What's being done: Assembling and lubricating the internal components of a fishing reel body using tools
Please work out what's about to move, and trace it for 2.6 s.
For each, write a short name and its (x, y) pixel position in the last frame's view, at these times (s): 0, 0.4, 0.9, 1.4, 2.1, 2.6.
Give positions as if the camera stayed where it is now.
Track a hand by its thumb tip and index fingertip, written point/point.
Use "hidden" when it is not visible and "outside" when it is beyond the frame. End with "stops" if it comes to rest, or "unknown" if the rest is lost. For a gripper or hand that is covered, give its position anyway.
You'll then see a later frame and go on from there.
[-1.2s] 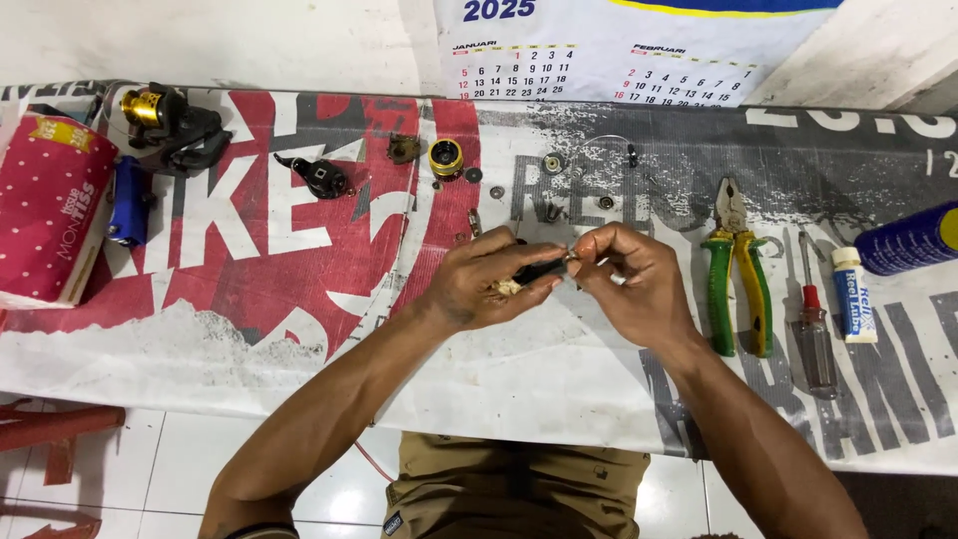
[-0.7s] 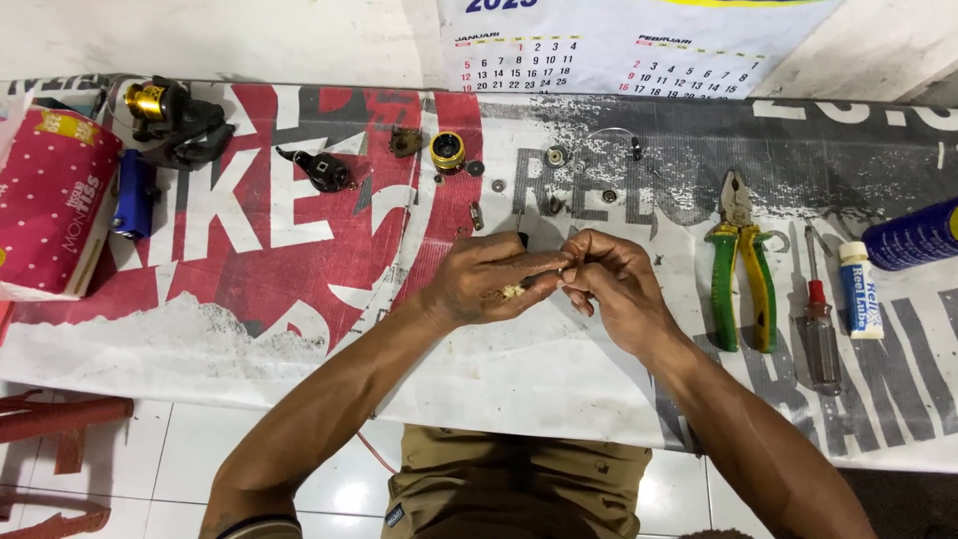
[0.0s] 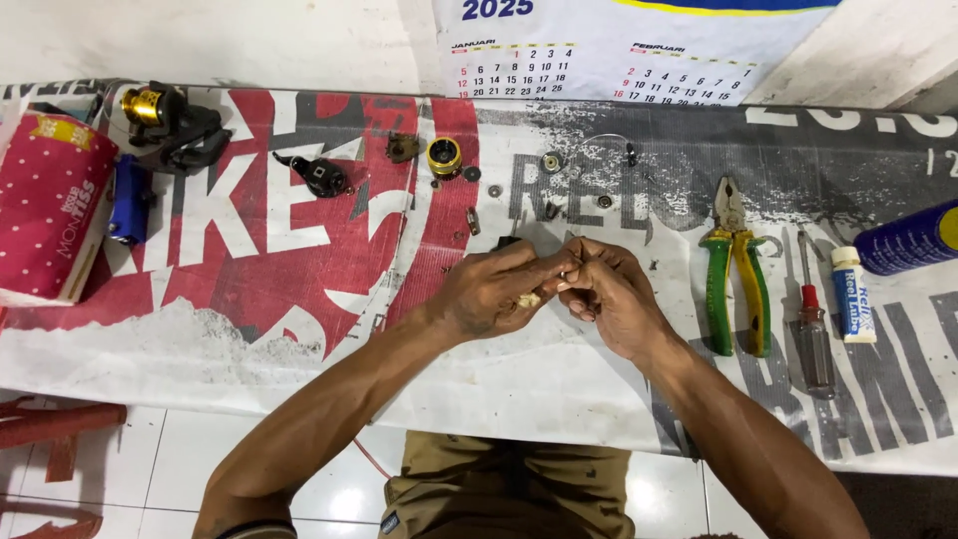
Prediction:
left hand: (550, 277)/(563, 263) (546, 272)/(561, 256) (557, 271)/(565, 253) (550, 285)/(549, 278) (549, 289)/(556, 279) (562, 297)/(554, 275)
right hand: (568, 274)/(561, 271) (567, 268)/(561, 268) (567, 274)/(564, 274) (560, 285)/(558, 286) (569, 283)/(568, 283) (564, 288)/(565, 293)

